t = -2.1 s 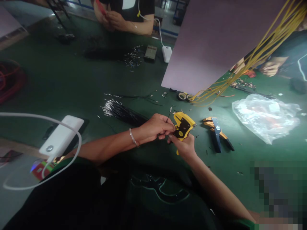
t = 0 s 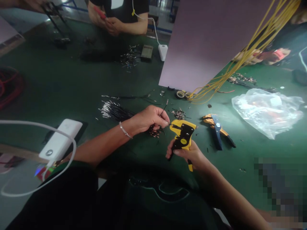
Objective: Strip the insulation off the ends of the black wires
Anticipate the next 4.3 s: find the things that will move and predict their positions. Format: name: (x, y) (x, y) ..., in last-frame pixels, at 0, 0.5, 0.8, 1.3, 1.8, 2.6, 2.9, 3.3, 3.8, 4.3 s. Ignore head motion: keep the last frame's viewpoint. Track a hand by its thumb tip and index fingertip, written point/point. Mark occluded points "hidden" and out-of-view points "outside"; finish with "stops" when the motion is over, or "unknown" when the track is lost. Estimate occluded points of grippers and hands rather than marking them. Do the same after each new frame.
thin black wire: (162, 112) (163, 114) (164, 114) (164, 118) (164, 116) (163, 115) (162, 115) (163, 117) stops
left hand: (168, 125)/(167, 122) (168, 127)/(168, 124) (168, 127)/(169, 125) (168, 128)/(168, 129) (168, 126)/(167, 127) stops
right hand: (174, 152)/(171, 147) (173, 152)/(172, 150) (172, 151)/(173, 151) (173, 149)/(175, 150) (171, 145)/(175, 146) (173, 152)/(171, 147) (172, 152)/(170, 147) (171, 152)/(171, 149) (169, 149)/(172, 150) (168, 146)/(172, 146)

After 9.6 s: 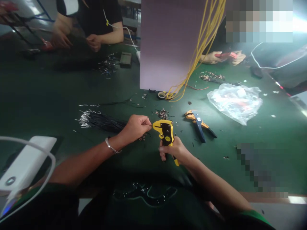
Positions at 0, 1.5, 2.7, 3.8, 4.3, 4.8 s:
left hand: (151, 128)/(150, 129) (149, 127)/(149, 130) (144, 121)/(146, 126) (152, 129)/(151, 130) stops
right hand: (159, 150)/(163, 150) (161, 150)/(163, 149) (165, 142)/(167, 138) (162, 154)/(159, 151) (161, 154)/(159, 152) (160, 155)/(162, 153)

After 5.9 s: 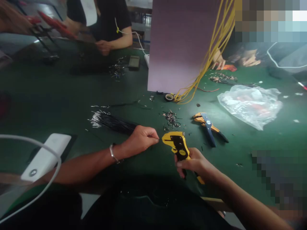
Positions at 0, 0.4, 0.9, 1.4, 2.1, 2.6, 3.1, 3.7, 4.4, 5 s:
yellow and black wire stripper: (180, 149) (175, 142) (174, 144) (189, 128) (162, 155) stops
thin black wire: (157, 139) (155, 135) (154, 135) (147, 132) (149, 130) (154, 135) (158, 142) (159, 142) (161, 144) (161, 144)
left hand: (157, 140)/(157, 143) (155, 136)/(155, 140) (154, 137)/(154, 141) (148, 132)/(147, 137) (148, 127)/(149, 132) (152, 133)/(152, 138) (156, 139)/(155, 145) (155, 141)/(155, 147) (155, 143)/(153, 152) (157, 143)/(154, 152)
right hand: (177, 164)/(176, 163) (170, 156)/(171, 155) (170, 156)/(171, 154) (180, 142)/(181, 143) (164, 160)/(169, 153) (164, 139)/(162, 136) (164, 145)/(164, 149) (164, 144)/(163, 146) (167, 143)/(168, 150) (166, 142)/(168, 148)

